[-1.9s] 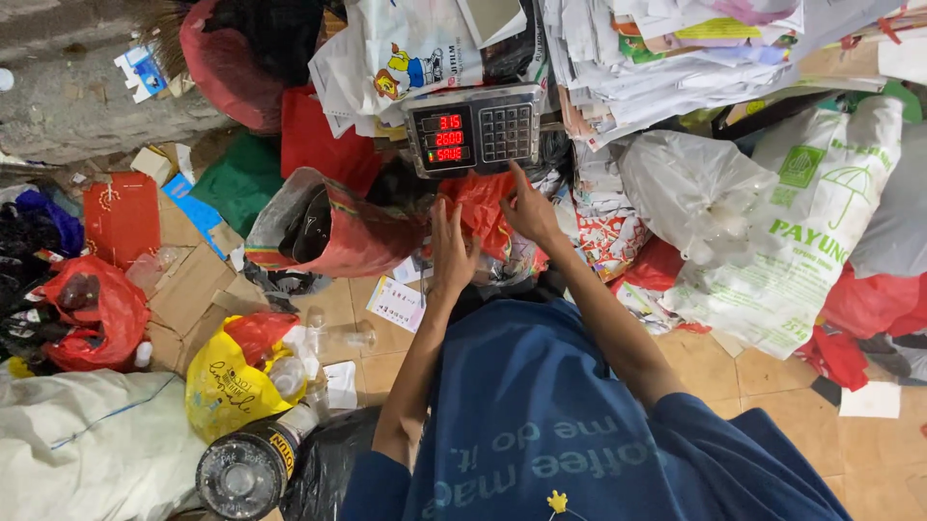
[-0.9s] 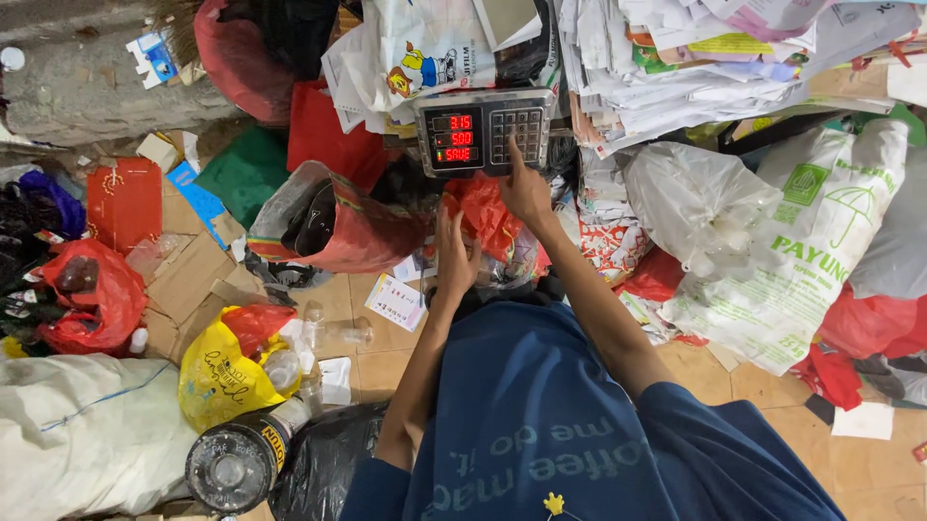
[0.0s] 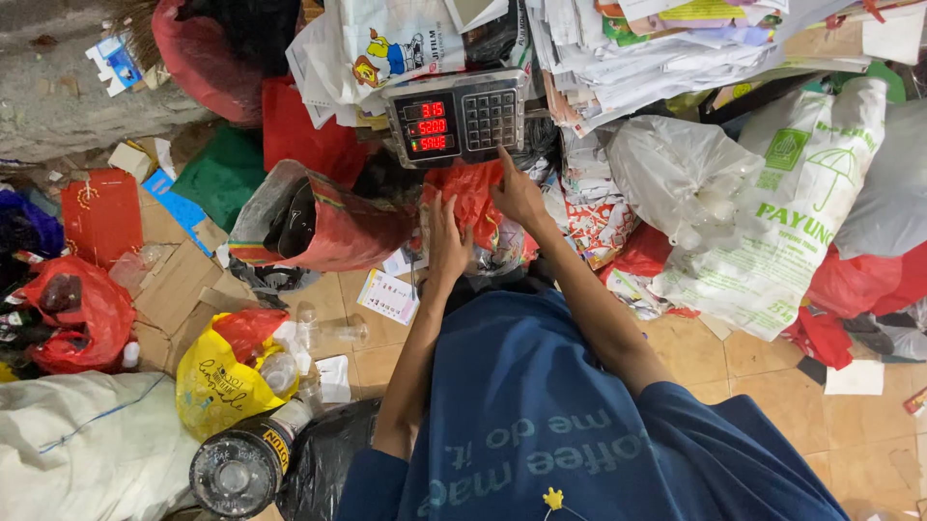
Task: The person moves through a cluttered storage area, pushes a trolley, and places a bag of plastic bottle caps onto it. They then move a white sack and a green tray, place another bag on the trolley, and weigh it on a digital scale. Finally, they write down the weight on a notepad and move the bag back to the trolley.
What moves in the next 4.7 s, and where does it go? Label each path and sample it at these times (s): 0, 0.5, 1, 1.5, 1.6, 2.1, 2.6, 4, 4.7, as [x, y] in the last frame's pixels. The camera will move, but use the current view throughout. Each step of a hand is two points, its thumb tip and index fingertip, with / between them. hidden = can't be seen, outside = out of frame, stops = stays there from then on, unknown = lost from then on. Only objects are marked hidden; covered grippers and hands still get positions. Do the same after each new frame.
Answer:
left hand: [470, 227]/[453, 194] [463, 227]/[445, 199] [464, 230]/[445, 201] [462, 224]/[441, 195] [464, 220]/[442, 189] [470, 219]/[448, 189] [472, 220]/[448, 192] [471, 198]/[448, 166] [428, 153]/[395, 126]
right hand: [493, 187]/[503, 141] [481, 163]/[505, 109] [494, 144]/[521, 92] [495, 150]/[514, 110] [490, 163]/[499, 118] [491, 159]/[502, 115] [505, 147]/[524, 94] [485, 175]/[491, 125] [498, 159]/[517, 103]

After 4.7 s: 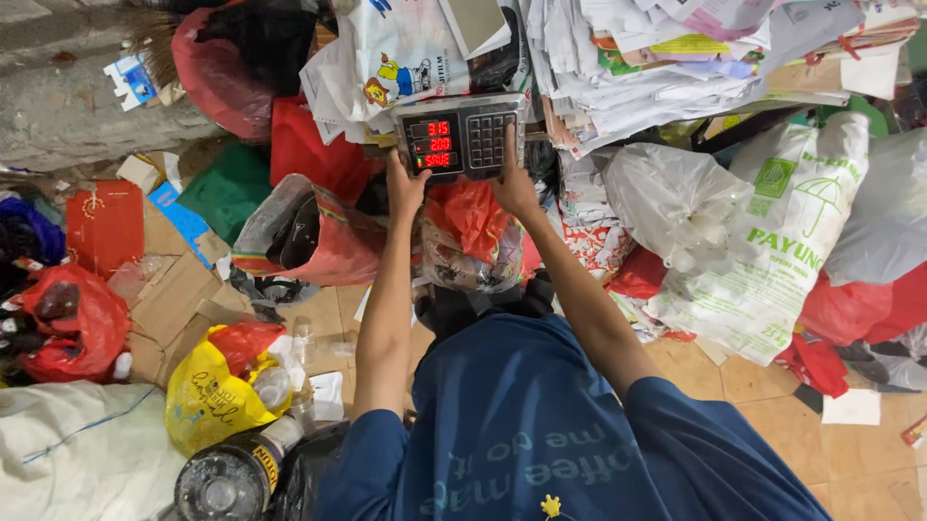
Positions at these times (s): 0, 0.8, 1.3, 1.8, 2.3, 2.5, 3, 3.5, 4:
left hand: [431, 170]/[400, 143] [433, 174]/[397, 107] stops
right hand: [498, 177]/[517, 124] [495, 172]/[505, 128] [495, 165]/[516, 117] [492, 191]/[495, 150] [492, 193]/[491, 160] [496, 184]/[497, 151] [503, 168]/[517, 121] [492, 180]/[490, 137] [499, 173]/[503, 125]

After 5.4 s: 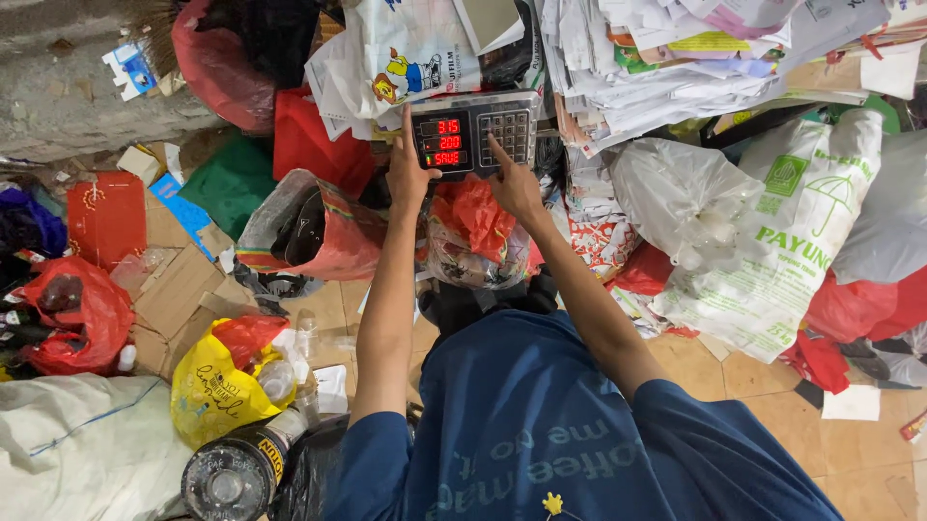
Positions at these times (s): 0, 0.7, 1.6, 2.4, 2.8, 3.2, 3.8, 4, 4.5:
small lined notebook with a pale cover: [488, 23] [488, 23] [488, 23] [488, 23] outside [451, 0] [440, 15] [469, 87] [507, 246]
left hand: [438, 176]/[406, 107] [439, 177]/[404, 107] [440, 175]/[404, 109] [440, 170]/[408, 113] [432, 170]/[437, 142] [422, 167]/[430, 138] [424, 164]/[428, 154] [430, 171]/[440, 162] [492, 253]/[497, 242]
right hand: [494, 179]/[491, 131] [501, 188]/[502, 146] [512, 176]/[513, 148] [502, 25]/outside [482, 28]/[511, 8] [441, 38]/[484, 12] [454, 36]/[458, 33] [486, 134]/[482, 119] [525, 279]/[534, 241]

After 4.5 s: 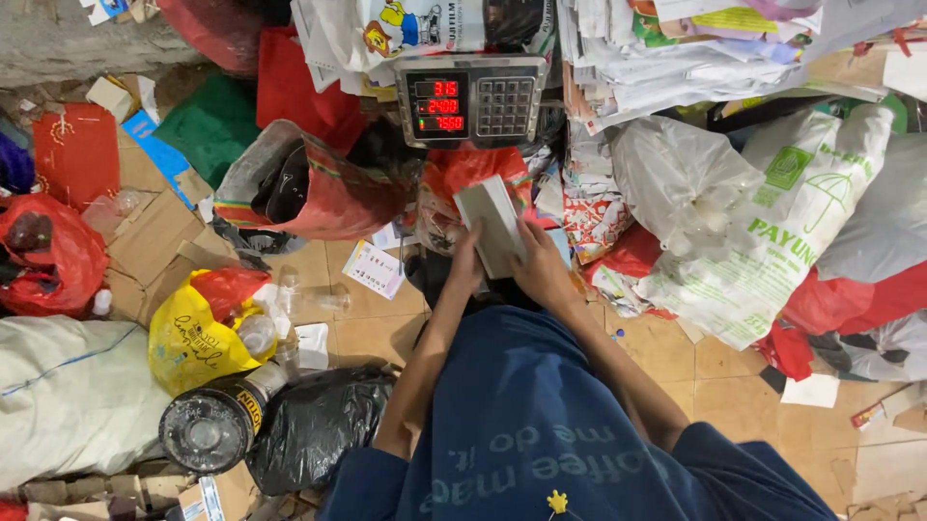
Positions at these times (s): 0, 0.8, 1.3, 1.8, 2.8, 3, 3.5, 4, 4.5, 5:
small lined notebook with a pale cover: [491, 224] [469, 227] [517, 228] [558, 246] [572, 275] [578, 281] [575, 283] [576, 288] [575, 290] [561, 278]
blue pencil: hidden [471, 220] [516, 244] [554, 237] [598, 305] [617, 319] [616, 309] [622, 303] [621, 301] [610, 287]
left hand: [477, 225]/[483, 213] [455, 215]/[486, 203] [453, 210]/[507, 210] [505, 263]/[522, 256] [507, 236]/[538, 214] [508, 246]/[547, 234] [517, 253]/[547, 257] [513, 251]/[549, 265] [511, 249]/[546, 235] [492, 240]/[528, 231]
right hand: [508, 256]/[521, 218] [470, 245]/[475, 214] [518, 230]/[508, 203] [536, 205]/[548, 205] [524, 260]/[547, 267] [534, 266]/[559, 281] [531, 264]/[558, 280] [538, 261]/[564, 279] [538, 260]/[564, 279] [529, 250]/[556, 270]

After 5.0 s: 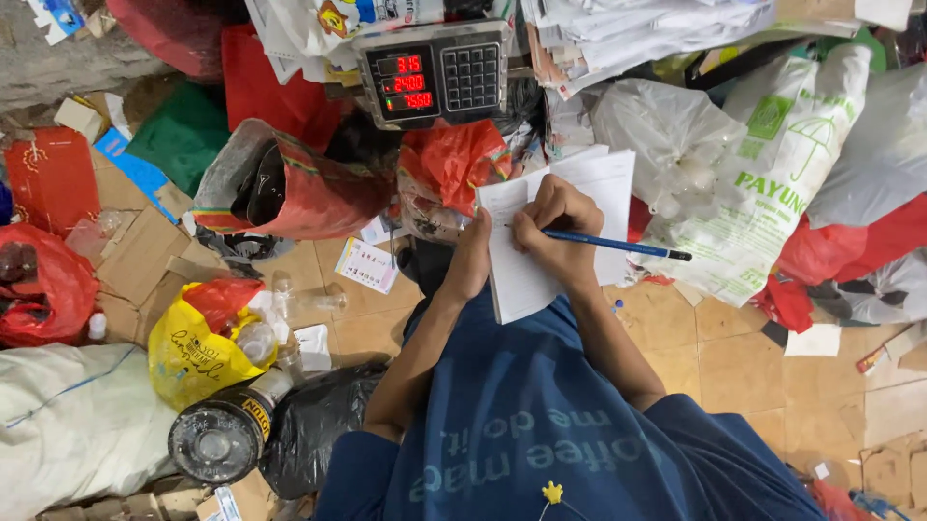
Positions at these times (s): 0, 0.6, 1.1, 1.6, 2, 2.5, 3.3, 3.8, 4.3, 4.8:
small lined notebook with a pale cover: [550, 233] [551, 237] [552, 239] [553, 247] [554, 247] [557, 259] [551, 259] [545, 265] [538, 265] [538, 261]
blue pencil: [603, 242] [613, 242] [612, 244] [637, 285] [634, 291] [625, 285] [619, 277] [612, 279] [604, 276] [604, 271]
left hand: [479, 209]/[516, 199] [512, 242]/[524, 201] [507, 243]/[523, 226] [537, 262]/[543, 238] [531, 255]/[541, 227] [535, 269]/[546, 243] [525, 272]/[540, 244] [519, 274]/[533, 253] [508, 273]/[521, 251] [512, 270]/[527, 252]
right hand: [516, 212]/[546, 230] [518, 210]/[546, 230] [519, 214]/[549, 233] [540, 235]/[562, 254] [543, 243]/[570, 258] [532, 247]/[563, 257] [527, 240]/[557, 255] [518, 246]/[553, 261] [512, 248]/[544, 259] [512, 242]/[544, 254]

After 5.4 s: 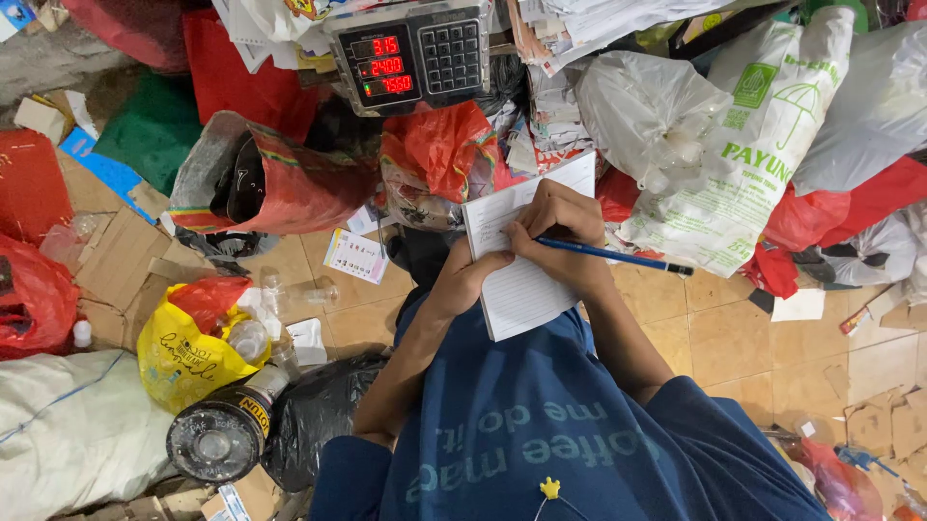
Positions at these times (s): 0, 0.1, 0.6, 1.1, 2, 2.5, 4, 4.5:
small lined notebook with a pale cover: [532, 246] [532, 246] [531, 250] [528, 251] [527, 252] [527, 256] [513, 251] [508, 248]
blue pencil: [603, 253] [604, 252] [609, 252] [607, 255] [618, 256] [633, 256] [598, 266] [601, 251]
left hand: [508, 256]/[520, 237] [508, 256]/[521, 238] [506, 258]/[521, 237] [503, 259]/[515, 238] [504, 262]/[518, 242] [503, 266]/[514, 244] [495, 264]/[501, 238] [491, 263]/[499, 237]
right hand: [507, 224]/[540, 236] [510, 221]/[541, 234] [514, 224]/[548, 236] [513, 225]/[545, 238] [520, 221]/[550, 237] [532, 224]/[563, 242] [510, 229]/[541, 242] [510, 223]/[538, 236]

